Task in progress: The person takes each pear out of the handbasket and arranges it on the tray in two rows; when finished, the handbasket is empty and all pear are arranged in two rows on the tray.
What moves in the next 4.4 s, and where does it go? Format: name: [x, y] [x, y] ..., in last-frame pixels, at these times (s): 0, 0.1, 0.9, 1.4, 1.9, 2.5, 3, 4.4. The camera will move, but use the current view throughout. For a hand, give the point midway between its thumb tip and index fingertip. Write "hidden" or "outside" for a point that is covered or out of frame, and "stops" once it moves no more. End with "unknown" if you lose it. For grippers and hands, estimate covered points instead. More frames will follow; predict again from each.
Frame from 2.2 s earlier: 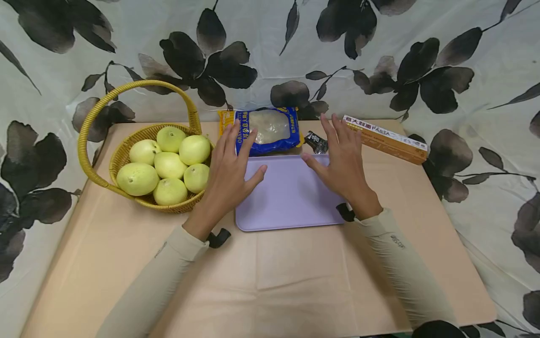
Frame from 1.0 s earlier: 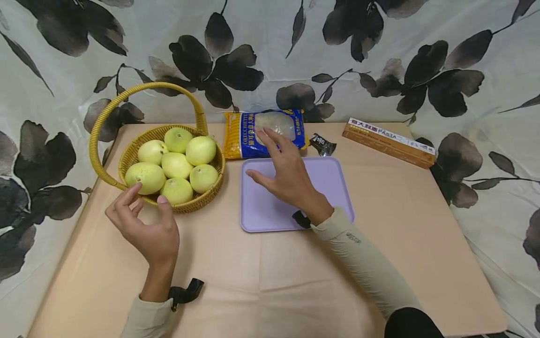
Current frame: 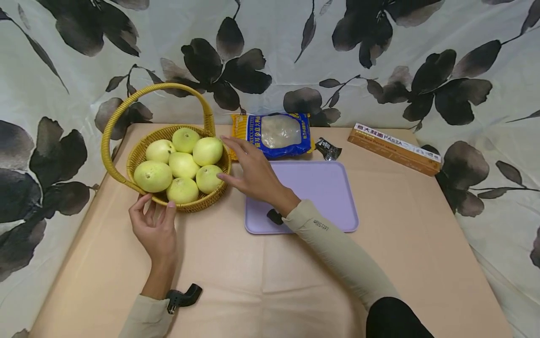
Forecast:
yellow-green pear: [208, 151] [208, 151] [207, 152] [210, 149] [232, 143] [261, 162] stops
right hand: [216, 156] [213, 154] [217, 138] [216, 135] [239, 127] [262, 147] [252, 155] [200, 176]

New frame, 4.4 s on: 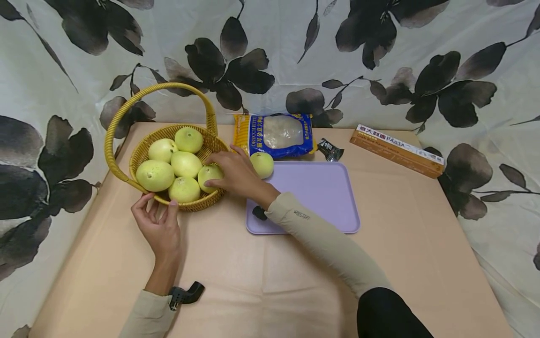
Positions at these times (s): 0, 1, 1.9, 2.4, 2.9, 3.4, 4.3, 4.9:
yellow-green pear: [210, 178] [212, 168] [273, 149] [291, 160] [289, 166] stops
right hand: [202, 175] [202, 165] [268, 144] [287, 155] [284, 162] [285, 162] [262, 151] [194, 164]

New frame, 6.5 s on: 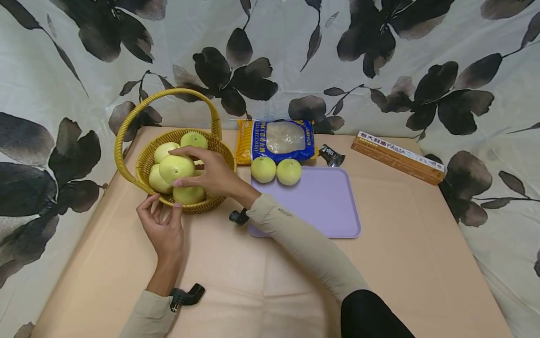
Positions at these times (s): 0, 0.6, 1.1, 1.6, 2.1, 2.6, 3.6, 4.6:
yellow-green pear: [177, 170] [216, 164] [253, 164] [294, 158] [318, 164] [316, 171] stops
right hand: [167, 169] [209, 163] [249, 162] [293, 156] [317, 159] [315, 166] [318, 158] [246, 162]

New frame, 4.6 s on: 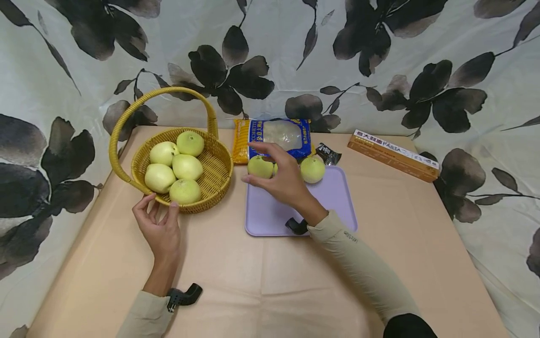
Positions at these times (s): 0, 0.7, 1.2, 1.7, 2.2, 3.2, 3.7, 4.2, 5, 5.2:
yellow-green pear: [185, 192] [185, 192] [184, 191] [185, 191] [189, 185] [248, 155] [300, 148] [340, 151] [338, 171] [337, 171]
right hand: [243, 161] [190, 177] [174, 186] [175, 190] [180, 179] [243, 149] [299, 141] [342, 144] [339, 165] [338, 164]

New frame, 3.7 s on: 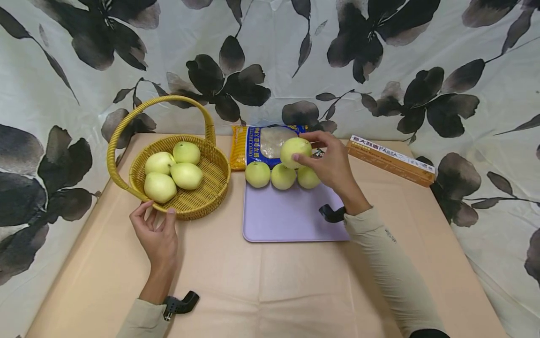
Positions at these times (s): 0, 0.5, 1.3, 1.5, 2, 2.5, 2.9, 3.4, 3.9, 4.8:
yellow-green pear: [296, 153] [336, 156] [335, 175] stops
right hand: [295, 146] [337, 149] [336, 170] [335, 169] [319, 152] [264, 150] [228, 156] [193, 165] [177, 173] [183, 179]

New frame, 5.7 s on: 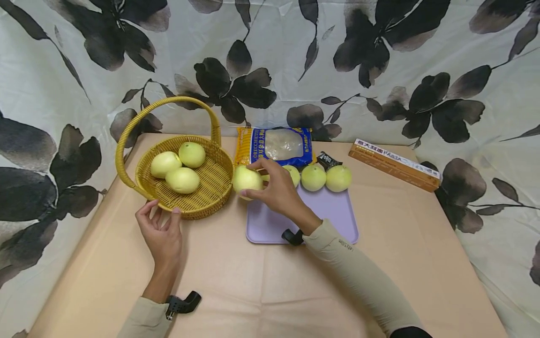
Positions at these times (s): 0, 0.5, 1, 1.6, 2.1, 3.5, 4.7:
yellow-green pear: [247, 181] [262, 199] stops
yellow-green pear: [182, 180] [182, 180] [182, 180] [182, 180] [182, 180] [179, 182] [230, 177]
right hand: [242, 181] [256, 198] [253, 197] [249, 188] [200, 181] [172, 183] [222, 176]

